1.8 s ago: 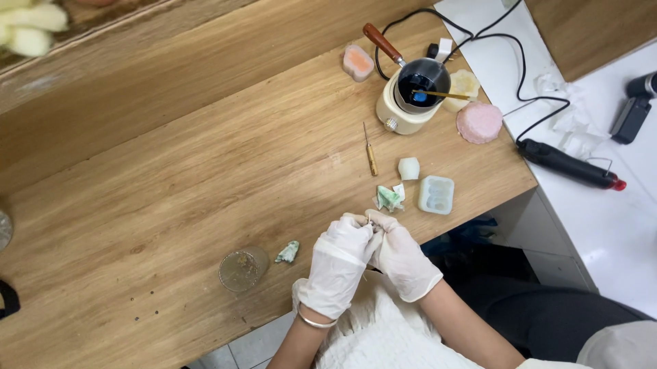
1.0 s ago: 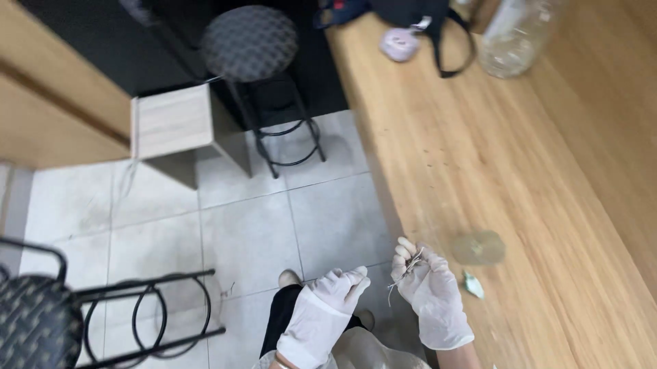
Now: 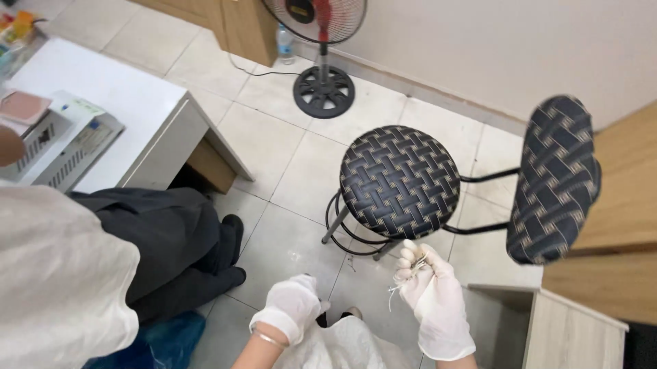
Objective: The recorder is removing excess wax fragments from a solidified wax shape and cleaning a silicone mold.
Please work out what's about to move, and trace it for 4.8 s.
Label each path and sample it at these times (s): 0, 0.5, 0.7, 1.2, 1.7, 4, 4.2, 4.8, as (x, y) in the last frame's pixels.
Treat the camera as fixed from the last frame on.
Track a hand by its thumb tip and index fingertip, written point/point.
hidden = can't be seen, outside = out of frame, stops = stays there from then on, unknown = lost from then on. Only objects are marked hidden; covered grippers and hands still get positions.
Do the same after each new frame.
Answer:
bunch of white wick scraps: (415, 268) (319, 97) (275, 38) outside outside hidden hidden hidden
left hand: (327, 304)/(309, 293) (287, 172)/(274, 172) (257, 104)/(243, 106) outside outside (275, 286)/(274, 308) (224, 307)/(218, 325) outside
right hand: (427, 246)/(410, 242) (323, 81)/(311, 83) (278, 21)/(266, 24) outside outside (310, 330)/outside outside outside

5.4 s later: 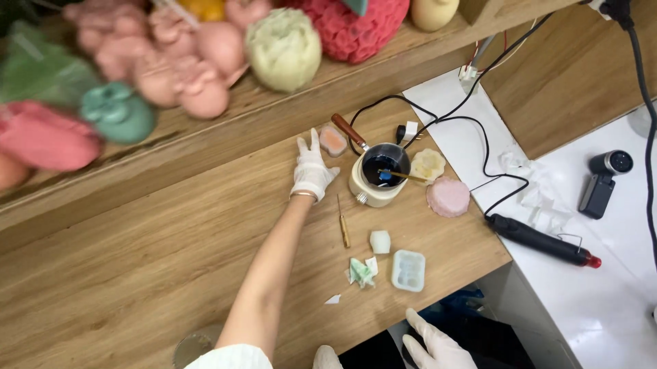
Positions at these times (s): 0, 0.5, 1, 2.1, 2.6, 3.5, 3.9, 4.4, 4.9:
translucent pink silicone mold with orange wax: (333, 139) (304, 158) (259, 311) (231, 332) (225, 334) (227, 333) (219, 334) (207, 336) (203, 335)
small white plastic scraper piece: (334, 299) (334, 299) (330, 308) (194, 362) (196, 362) (198, 361) (194, 360) (201, 361) (213, 341)
left hand: (340, 171)/(311, 127) (325, 163)/(307, 161) (174, 339)/(235, 308) outside/(160, 360) outside outside/(160, 363) outside/(154, 358) outside/(147, 368) outside/(139, 367)
right hand: (408, 343)/(411, 313) (426, 303)/(423, 275) (323, 322)/(319, 311) outside outside outside outside outside outside

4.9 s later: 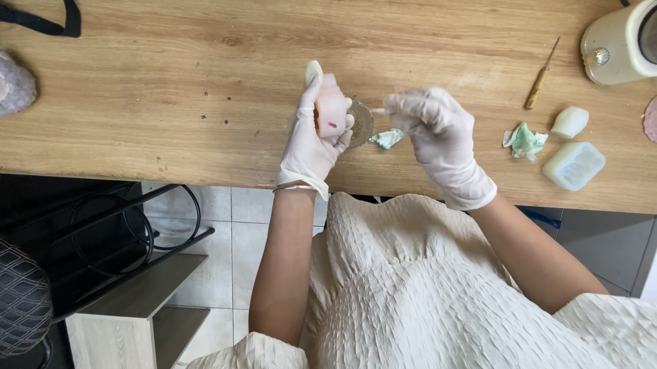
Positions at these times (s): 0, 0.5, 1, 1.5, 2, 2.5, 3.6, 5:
translucent pink silicone mold with orange wax: (331, 108) (338, 111) (337, 110) (310, 106) (332, 110) (338, 115) (334, 84) (341, 101)
small white plastic scraper piece: (379, 111) (356, 116) (356, 122) (367, 133) (361, 91) (357, 101) (354, 123) (341, 118)
left hand: (309, 74)/(333, 85) (321, 76)/(340, 82) (322, 76)/(333, 77) (295, 73)/(331, 79) (309, 75)/(352, 79) (318, 78)/(341, 84) (312, 50)/(324, 44) (327, 65)/(351, 72)
right hand: (392, 119)/(384, 107) (388, 118)/(367, 106) (378, 123)/(361, 116) (388, 143)/(368, 128) (369, 100)/(371, 87) (369, 101)/(367, 91) (378, 128)/(360, 122) (375, 116)/(353, 106)

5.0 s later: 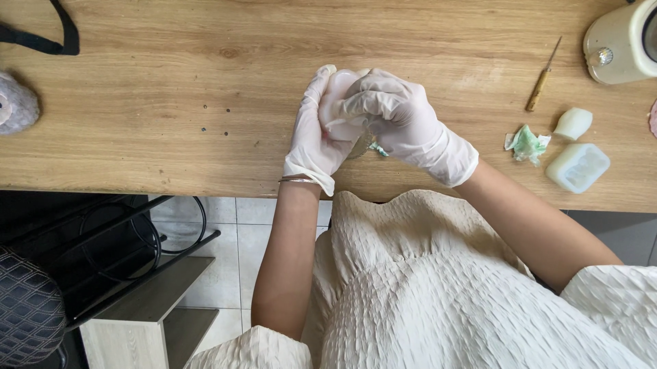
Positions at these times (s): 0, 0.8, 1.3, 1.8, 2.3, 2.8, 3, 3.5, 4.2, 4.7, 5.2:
translucent pink silicone mold with orange wax: (338, 105) (320, 99) (341, 109) (337, 114) (319, 101) (344, 106) (342, 114) (333, 109) (334, 103) (333, 105) (342, 123)
small white plastic scraper piece: (337, 121) (358, 127) (374, 91) (359, 111) (352, 134) (359, 93) (359, 108) (355, 130) (359, 113) (374, 104) (358, 114)
left hand: (322, 69)/(346, 75) (294, 69)/(316, 67) (311, 71)/(336, 66) (311, 76)/(339, 72) (286, 79)/(310, 73) (318, 80)/(327, 77) (319, 82)/(330, 83) (311, 80)/(326, 85) (310, 80)/(330, 88) (312, 93)/(337, 98) (330, 106)/(360, 110)
right hand: (371, 117)/(348, 108) (375, 137)/(356, 132) (390, 89)/(388, 78) (377, 107)/(370, 100) (378, 140)/(359, 129) (393, 82)/(374, 80) (385, 100)/(362, 96) (385, 122)/(364, 120) (383, 111)/(362, 105) (391, 101)/(382, 92) (380, 107)/(364, 102)

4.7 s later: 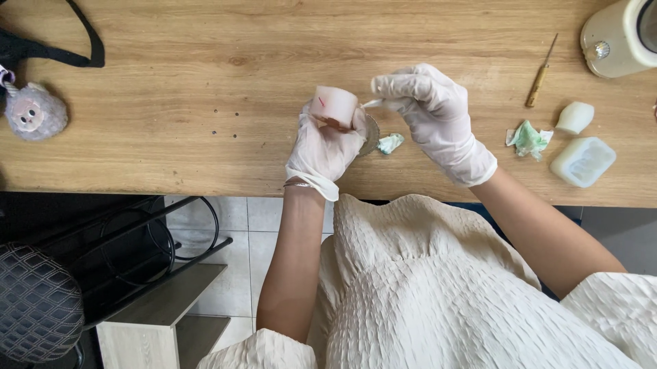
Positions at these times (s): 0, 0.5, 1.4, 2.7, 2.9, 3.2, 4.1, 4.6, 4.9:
translucent pink silicone mold with orange wax: (334, 107) (343, 124) (332, 113) (345, 104) (343, 104) (342, 108) (350, 94) (353, 103) (351, 107)
small white plastic scraper piece: (372, 104) (355, 114) (378, 96) (370, 98) (367, 103) (366, 104) (364, 129) (360, 105) (358, 113)
left hand: (313, 96)/(338, 100) (330, 108)/(360, 111) (308, 99)/(347, 91) (314, 74)/(340, 71) (311, 75)/(336, 73) (313, 76)/(334, 74) (338, 62)/(339, 71) (343, 66)/(345, 59) (337, 72)/(340, 67)
right hand: (388, 101)/(378, 92) (377, 106)/(360, 102) (386, 97)/(378, 81) (385, 97)/(378, 86) (382, 99)/(375, 89) (382, 100)/(375, 92) (378, 132)/(373, 132) (390, 109)/(379, 101) (388, 115)/(368, 112)

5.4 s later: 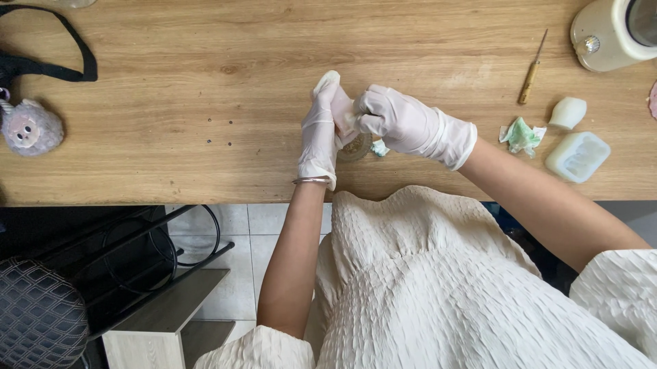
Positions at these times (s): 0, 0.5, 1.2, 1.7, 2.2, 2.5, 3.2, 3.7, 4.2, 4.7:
translucent pink silicone mold with orange wax: (343, 113) (337, 102) (341, 112) (336, 102) (336, 93) (348, 102) (344, 94) (336, 85) (332, 84) (332, 89)
small white plastic scraper piece: (351, 124) (352, 128) (350, 122) (349, 111) (358, 112) (360, 97) (348, 119) (351, 111) (356, 106) (359, 111)
left hand: (331, 79)/(333, 72) (329, 84)/(327, 87) (327, 83)/(334, 87) (313, 71)/(320, 61) (308, 70)/(344, 73) (324, 73)/(353, 73) (333, 72)/(343, 74) (343, 66)/(335, 76) (347, 73)/(325, 79) (345, 74)/(322, 81)
right hand: (373, 124)/(361, 123) (370, 142)/(358, 126) (375, 126)/(353, 119) (377, 109)/(351, 96) (390, 114)/(366, 107) (371, 98)/(368, 90) (371, 117)/(354, 109) (363, 108)/(366, 107) (374, 103)/(371, 103) (377, 109)/(370, 103)

